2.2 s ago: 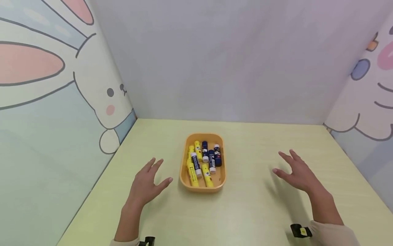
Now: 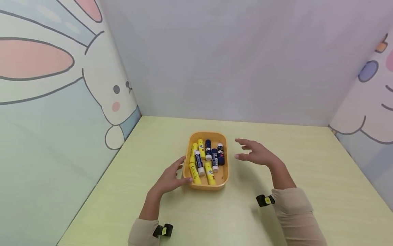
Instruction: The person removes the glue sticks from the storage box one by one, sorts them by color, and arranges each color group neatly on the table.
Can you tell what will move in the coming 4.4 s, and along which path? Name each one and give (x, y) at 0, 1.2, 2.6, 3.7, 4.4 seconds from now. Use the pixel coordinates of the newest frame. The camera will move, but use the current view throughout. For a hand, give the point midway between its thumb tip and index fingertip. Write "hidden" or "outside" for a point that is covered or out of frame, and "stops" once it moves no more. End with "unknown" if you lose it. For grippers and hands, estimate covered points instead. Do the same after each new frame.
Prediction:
right hand: (237, 149) (216, 145) (202, 151) (197, 160) (197, 164)

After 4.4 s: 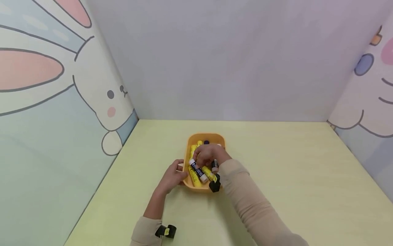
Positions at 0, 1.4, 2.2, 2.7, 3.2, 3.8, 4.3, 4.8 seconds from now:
blue glue stick with white ends: (198, 170) (207, 160) (211, 152) (218, 150) (224, 146) (232, 144) (236, 146) (236, 146)
right hand: (195, 166) (202, 153) (207, 146) (216, 143) (225, 139) (234, 139) (238, 140) (237, 141)

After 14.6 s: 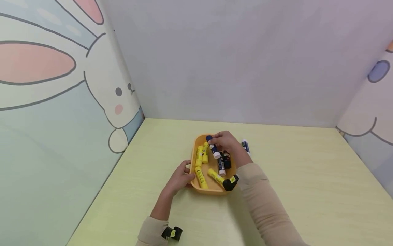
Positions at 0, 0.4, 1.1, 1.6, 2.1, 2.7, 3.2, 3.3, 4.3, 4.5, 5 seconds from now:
blue glue stick with navy cap: (213, 147) (216, 146) (224, 144) (231, 145) (243, 146) (256, 148) (264, 148) stops
right hand: (211, 141) (214, 138) (225, 136) (233, 136) (245, 139) (258, 141) (264, 141) (265, 140) (265, 142) stops

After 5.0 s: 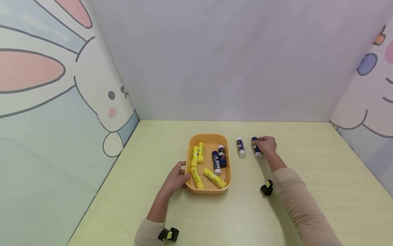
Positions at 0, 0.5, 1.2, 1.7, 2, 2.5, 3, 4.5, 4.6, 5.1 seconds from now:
right hand: (258, 142) (259, 143) (260, 143) (257, 139) (252, 138) (240, 138) (227, 139) (202, 145) stops

